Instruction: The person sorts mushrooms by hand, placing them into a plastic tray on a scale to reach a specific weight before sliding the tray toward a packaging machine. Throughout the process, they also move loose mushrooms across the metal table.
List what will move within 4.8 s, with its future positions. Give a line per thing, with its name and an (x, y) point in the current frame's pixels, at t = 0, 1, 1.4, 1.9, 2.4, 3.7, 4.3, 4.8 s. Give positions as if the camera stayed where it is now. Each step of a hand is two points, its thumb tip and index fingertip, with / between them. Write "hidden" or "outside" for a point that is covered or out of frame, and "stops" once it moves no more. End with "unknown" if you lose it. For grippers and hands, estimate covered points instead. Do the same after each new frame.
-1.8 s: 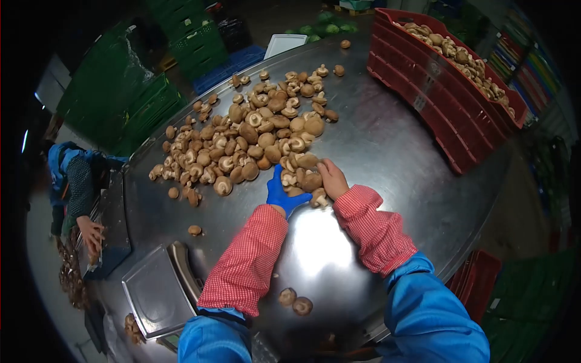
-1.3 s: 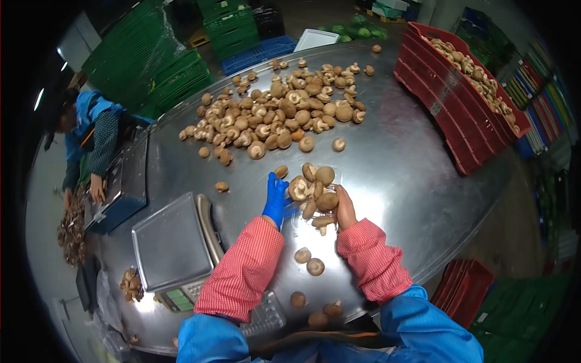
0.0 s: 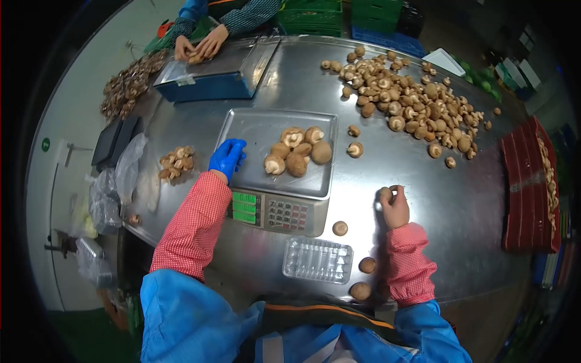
clear plastic mushroom tray: (298, 152) (286, 151) (249, 90) (228, 63) stops
clear plastic mushroom tray: (318, 260) (318, 260) (318, 260) (321, 261) (328, 257) (429, 145) (421, 184) (387, 186)
brown mushroom: (386, 194) (353, 173) (353, 173) (353, 173) (353, 173) hidden hidden hidden
left hand: (244, 144)/(246, 146) (261, 166)/(260, 159) (234, 112)/(233, 109) (221, 78)/(225, 82) (320, 168)/(326, 191) (418, 157)/(414, 121) (425, 187)/(410, 160) (386, 161)/(379, 151)
right hand: (383, 196)/(392, 191) (325, 285)/(326, 282) (326, 288)/(325, 284) (326, 288)/(323, 280) (361, 250)/(367, 249) (445, 150)/(442, 148) (437, 188)/(425, 186) (414, 191)/(390, 187)

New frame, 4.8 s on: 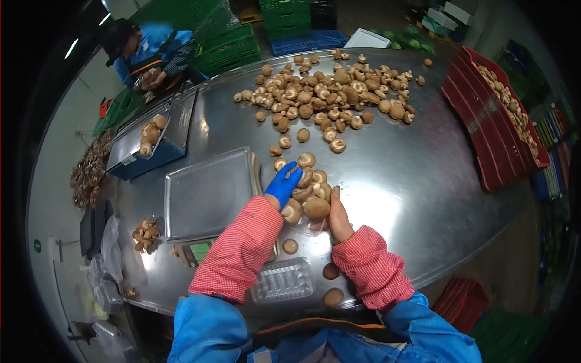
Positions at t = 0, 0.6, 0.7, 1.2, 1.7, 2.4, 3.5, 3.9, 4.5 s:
clear plastic mushroom tray: (307, 194) (219, 193) (217, 193) (217, 193) (217, 193) (216, 188) (177, 164) (152, 135) (142, 126)
brown mushroom: (316, 209) (168, 222) (152, 227) (152, 227) (155, 221) (183, 214) (154, 186) (143, 149) (138, 146)
left hand: (300, 170)/(295, 162) (215, 167)/(216, 159) (198, 163)/(205, 160) (185, 220)/(183, 219) (194, 216)/(181, 210) (216, 226)/(209, 225) (174, 189)/(172, 180) (154, 150)/(158, 147) (225, 230)/(226, 245)
right hand: (336, 187)/(315, 192) (234, 221)/(246, 202) (236, 223)/(246, 202) (255, 194)/(257, 184) (260, 202)/(262, 197) (246, 166)/(245, 157) (298, 305)/(298, 301) (301, 305)/(297, 296) (298, 302)/(296, 297)

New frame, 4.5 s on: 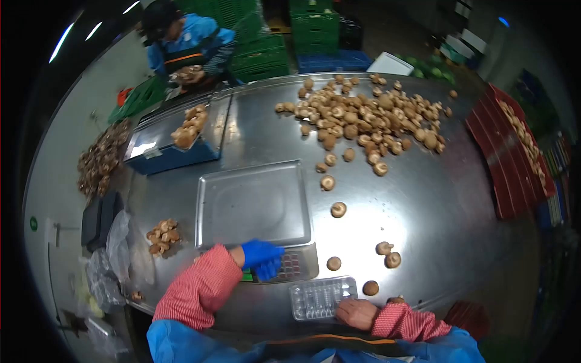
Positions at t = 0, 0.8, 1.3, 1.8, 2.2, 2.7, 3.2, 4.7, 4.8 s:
clear plastic mushroom tray: (323, 299) (326, 297) (386, 251) (411, 238) (407, 261) (405, 246) (431, 179) (389, 215) (379, 214)
brown mushroom: hidden hidden hidden (359, 122) (348, 138) (197, 295) hidden (199, 291) (199, 291)
left hand: (278, 244)/(276, 260) (295, 281)/(293, 289) (373, 247)/(371, 246) (364, 134)/(362, 119) (346, 149)/(341, 139) (200, 298)/(189, 296) (356, 180)/(340, 146) (383, 190)/(372, 189) (373, 189)/(363, 184)
right hand: (343, 317)/(341, 313) (344, 319)/(343, 315) (389, 258)/(395, 239) (417, 242)/(415, 238) (413, 241)/(411, 240) (413, 240)/(410, 241) (440, 173)/(438, 173) (407, 205)/(396, 202) (404, 204)/(389, 202)

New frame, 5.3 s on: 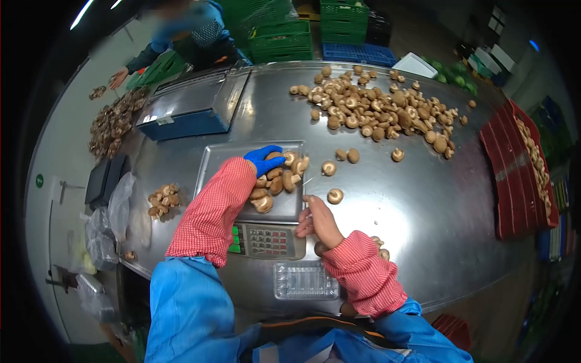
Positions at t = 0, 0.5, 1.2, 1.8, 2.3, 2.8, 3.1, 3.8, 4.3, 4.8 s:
clear plastic mushroom tray: (277, 181) (278, 177) (274, 177) (268, 165) (227, 123) (201, 95) stops
clear plastic mushroom tray: (307, 280) (307, 280) (307, 280) (303, 281) (298, 279) (299, 277) (337, 218) (422, 160) (383, 143) (396, 173)
left hand: (283, 161)/(278, 150) (284, 160)/(273, 137) (258, 211)/(248, 211) (248, 186)/(250, 185) (208, 147)/(211, 139) (208, 120)/(222, 125) (326, 202)/(331, 199) (338, 129)/(321, 101) (372, 160)/(368, 120) (404, 195)/(404, 157)
right hand: (313, 197)/(303, 204) (322, 219)/(316, 220) (322, 305)/(321, 302) (322, 297)/(322, 293) (333, 262)/(333, 260) (339, 251)/(340, 249) (340, 239)/(350, 226) (434, 151)/(434, 150) (398, 138)/(394, 140) (408, 173)/(398, 172)

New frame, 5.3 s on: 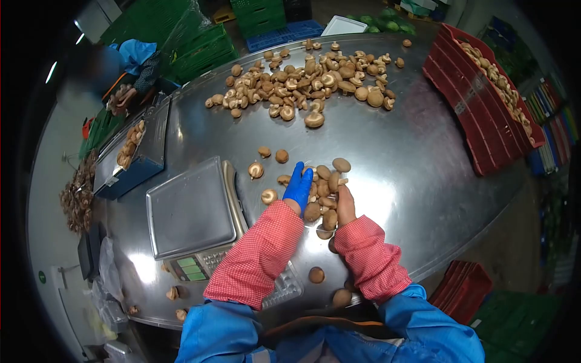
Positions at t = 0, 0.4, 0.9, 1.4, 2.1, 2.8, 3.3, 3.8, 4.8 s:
clear plastic mushroom tray: (324, 198) (272, 197) (201, 206) (197, 211) (190, 211) (178, 212) (130, 163) (118, 155) (118, 155)
clear plastic mushroom tray: (277, 287) (277, 287) (277, 287) (277, 287) (277, 287) (277, 287) (262, 289) (246, 291) (391, 260)
brown mushroom: hidden hidden (218, 187) (218, 187) (249, 191) (238, 184) (238, 184) (238, 184) hidden
left hand: (305, 166)/(303, 166) (268, 177)/(263, 164) (197, 190)/(193, 172) (165, 237)/(169, 237) (196, 239)/(191, 242) (179, 233)/(181, 228) (134, 180)/(136, 175) (168, 192)/(190, 209) (270, 189)/(269, 147)
right hand: (343, 183)/(330, 184) (296, 188)/(287, 193) (228, 213)/(229, 208) (229, 186)/(235, 172) (241, 194)/(244, 173) (287, 307)/(285, 304) (268, 301)/(266, 298) (261, 274)/(254, 273) (409, 253)/(411, 247)

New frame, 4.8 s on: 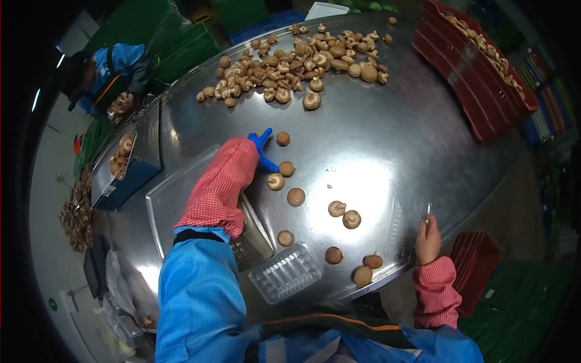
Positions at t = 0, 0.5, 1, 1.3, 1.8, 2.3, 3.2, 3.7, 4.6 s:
clear plastic mushroom tray: (406, 231) (357, 218) (339, 204) (332, 202) (247, 195) (207, 201) (195, 204) (195, 204) (199, 195)
handful of brown mushrooms: (282, 176) (315, 207) (338, 199) (331, 197) (246, 191) (205, 199) (191, 203) (191, 203) (196, 193)
brown mushroom: (362, 276) (362, 276) (362, 276) (362, 276) (308, 249) (237, 207) (201, 203) (201, 203) (206, 198)
brown mushroom: (333, 255) (333, 255) (333, 255) (333, 255) (333, 255) (254, 197) (222, 166) (187, 204) (188, 195)
left hand: (274, 172)/(268, 130) (310, 233)/(308, 185) (350, 215)/(328, 176) (333, 201)/(303, 166) (237, 170)/(230, 153) (193, 171)/(200, 166) (169, 244)/(176, 241) (170, 252)/(175, 248) (198, 227)/(193, 228)
right hand: (424, 222)/(425, 216) (369, 206)/(369, 200) (357, 190)/(347, 195) (355, 188)/(341, 186) (311, 236)/(320, 220) (239, 219)/(242, 197) (213, 177)/(208, 163) (235, 243)/(233, 238) (308, 296)/(305, 290)

